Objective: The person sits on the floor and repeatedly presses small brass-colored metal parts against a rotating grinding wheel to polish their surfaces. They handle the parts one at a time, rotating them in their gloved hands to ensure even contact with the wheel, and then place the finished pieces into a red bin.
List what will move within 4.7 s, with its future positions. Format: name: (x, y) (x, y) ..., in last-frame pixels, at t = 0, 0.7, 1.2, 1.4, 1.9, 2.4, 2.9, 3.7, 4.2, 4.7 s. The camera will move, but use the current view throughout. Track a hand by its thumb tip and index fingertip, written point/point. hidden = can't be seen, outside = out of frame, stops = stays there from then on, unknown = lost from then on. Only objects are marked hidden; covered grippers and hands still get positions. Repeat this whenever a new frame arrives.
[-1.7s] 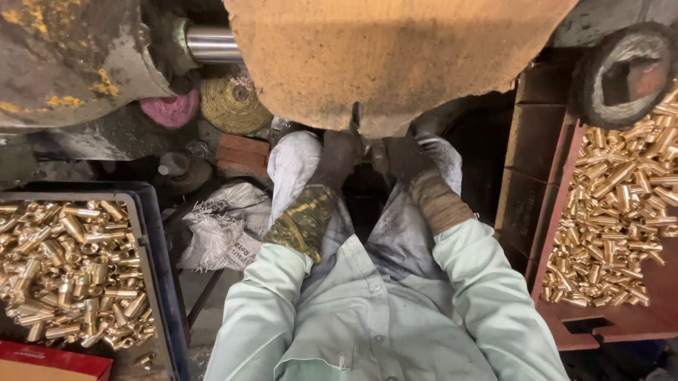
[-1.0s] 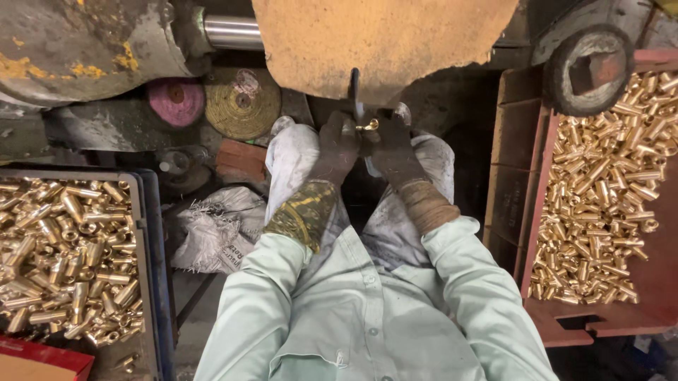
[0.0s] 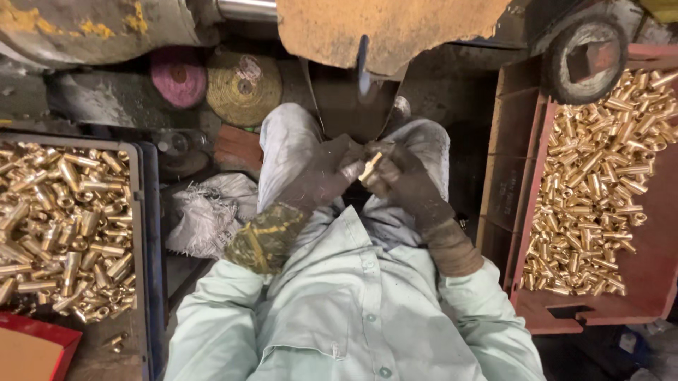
brass tee fitting: (371, 166) (356, 115) (358, 126) (356, 127) (358, 109) (352, 109) (362, 150) (360, 110) (359, 109) (369, 120)
left hand: (361, 165)/(357, 153) (344, 94)/(344, 95) (352, 123)/(350, 113) (352, 138)/(353, 128) (345, 91)/(350, 91) (344, 96)/(349, 92) (348, 119)/(352, 121) (349, 100)/(359, 120) (347, 92)/(367, 106) (350, 99)/(376, 115)
right hand: (374, 168)/(372, 155) (368, 117)/(365, 114) (377, 148)/(381, 149) (371, 145)/(375, 148) (369, 113)/(366, 119) (358, 134)/(360, 139) (379, 154)/(372, 135) (367, 111)/(362, 109) (377, 116)/(379, 110) (380, 124)/(373, 112)

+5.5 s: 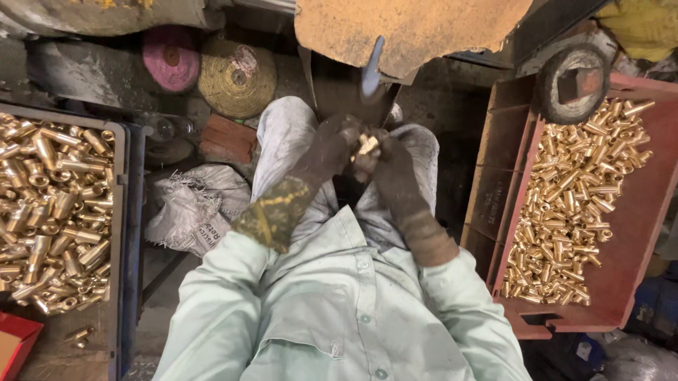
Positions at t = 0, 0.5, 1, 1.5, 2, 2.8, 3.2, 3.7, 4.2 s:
brass tee fitting: (368, 145) (362, 116) (368, 124) (358, 114) (354, 113) (383, 180) (375, 130) (359, 116) (357, 119)
left hand: (356, 129)/(364, 129) (358, 112)/(360, 103) (362, 110)/(358, 107) (351, 100)/(356, 99) (349, 99)/(351, 95) (352, 164)/(348, 152) (357, 122)/(355, 111) (352, 102)/(357, 107) (348, 109)/(354, 108)
right hand: (356, 157)/(360, 136) (360, 117)/(359, 117) (363, 131)/(367, 123) (354, 121)/(355, 122) (356, 117)/(360, 121) (387, 182)/(380, 166) (372, 137)/(381, 105) (360, 120)/(363, 113) (362, 129)/(370, 137)

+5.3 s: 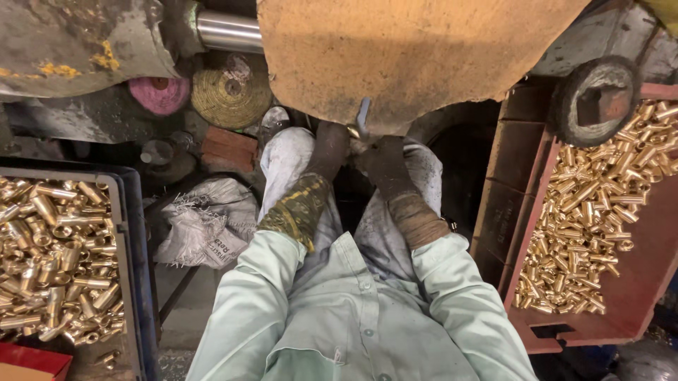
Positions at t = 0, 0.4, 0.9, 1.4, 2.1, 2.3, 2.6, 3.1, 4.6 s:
brass tee fitting: (354, 132) (361, 129) (211, 220) hidden hidden hidden hidden hidden hidden
reddish-brown polishing compound block: (603, 106) (603, 106) hidden hidden (602, 106) (531, 169) (390, 172) (366, 147) (610, 124)
left hand: (347, 129)/(349, 115) (362, 130)/(365, 123) (216, 229)/(206, 223) (34, 312)/(19, 315) (272, 192)/(260, 179) (317, 192)/(308, 174) (379, 183)/(385, 165) (351, 146)/(354, 147) (349, 207)/(347, 200)
right hand: (356, 151)/(361, 151) (361, 143)/(369, 132) (337, 208)/(332, 186) (377, 203)/(374, 185) (578, 113)/(632, 84) (533, 170)/(558, 151) (386, 182)/(393, 156) (360, 151)/(362, 140) (560, 181)/(588, 181)

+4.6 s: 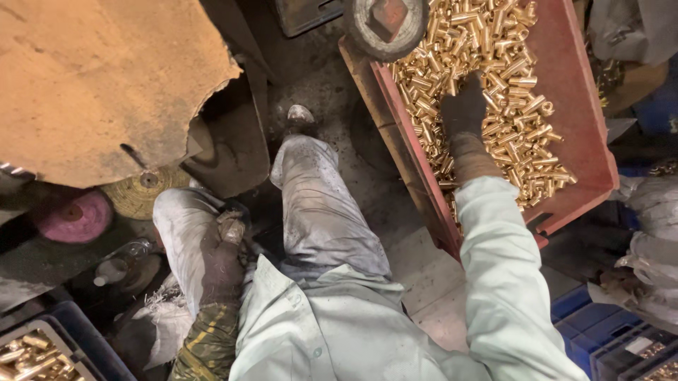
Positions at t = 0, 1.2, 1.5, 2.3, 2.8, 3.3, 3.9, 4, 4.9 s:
brass tee fitting: hidden (244, 223) (237, 176) (271, 170) (243, 166) (258, 172) (254, 168) (253, 169) (272, 170)
left hand: (239, 224)/(242, 219) (218, 223)/(223, 216) (224, 176)/(227, 176) (249, 163)/(248, 149) (224, 170)/(235, 169) (233, 158)/(240, 159) (241, 161)/(246, 161) (233, 160)/(244, 162) (264, 167)/(248, 141)
right hand: (446, 87)/(471, 72) (251, 232)/(236, 208) (235, 183)/(226, 160) (291, 171)/(292, 168) (246, 172)/(239, 165) (260, 162)/(253, 165) (247, 185)/(248, 177) (244, 187)/(243, 172) (284, 173)/(289, 167)

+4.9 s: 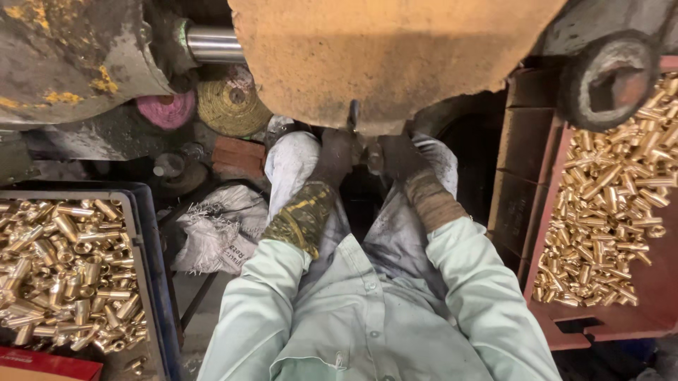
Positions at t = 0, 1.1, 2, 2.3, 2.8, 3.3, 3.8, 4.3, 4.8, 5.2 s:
brass tee fitting: (362, 146) (362, 142) (365, 211) (378, 176) (351, 155) (362, 200) (395, 218) (359, 138) (363, 135) (356, 135)
reddish-brown polishing compound block: (615, 90) (615, 90) (598, 99) (406, 151) (379, 132) (618, 73) (614, 83) stops
left hand: (354, 139)/(352, 108) (350, 123)/(356, 126) (347, 212)/(362, 204) (359, 174)/(366, 168) (331, 157)/(343, 153) (344, 198)/(354, 187) (387, 228)/(389, 213) (347, 112)/(349, 111) (352, 123)/(358, 127) (355, 136)/(353, 117)
right hand: (376, 156)/(381, 152) (372, 153)/(382, 148) (562, 113)/(616, 76) (388, 168)/(408, 143) (362, 140)/(384, 132) (582, 80)/outside (407, 207)/(393, 195) (375, 146)/(371, 135) (371, 142)/(370, 149) (373, 155)/(378, 156)

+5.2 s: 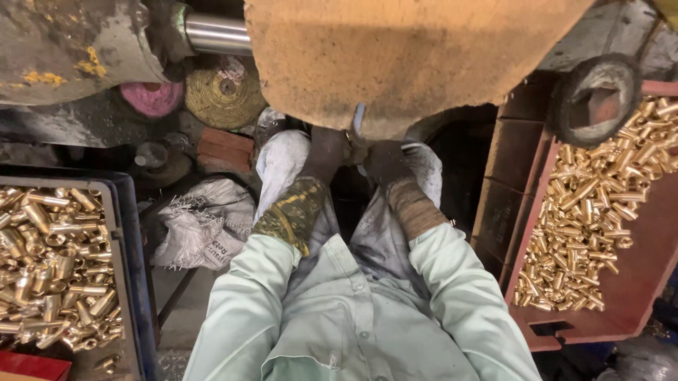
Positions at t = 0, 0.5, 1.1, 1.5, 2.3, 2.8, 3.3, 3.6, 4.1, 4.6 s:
brass tee fitting: (350, 137) (352, 134) (351, 128) (369, 186) (359, 132) (357, 135) (375, 147) (373, 214) (363, 152) (357, 133)
left hand: (348, 138)/(347, 118) (341, 118)/(346, 119) (344, 116)/(349, 114) (347, 148)/(354, 150) (350, 121)/(370, 132) (346, 118)/(361, 135) (354, 137)/(375, 137) (365, 224)/(359, 206) (350, 138)/(352, 140) (354, 121)/(354, 114)
right hand: (365, 158)/(370, 159) (366, 150)/(365, 142) (366, 149)/(357, 141) (385, 190)/(379, 168) (382, 145)/(385, 137) (379, 155)/(378, 145) (381, 156)/(377, 135) (356, 246)/(372, 188) (350, 167)/(361, 152) (349, 141)/(350, 144)

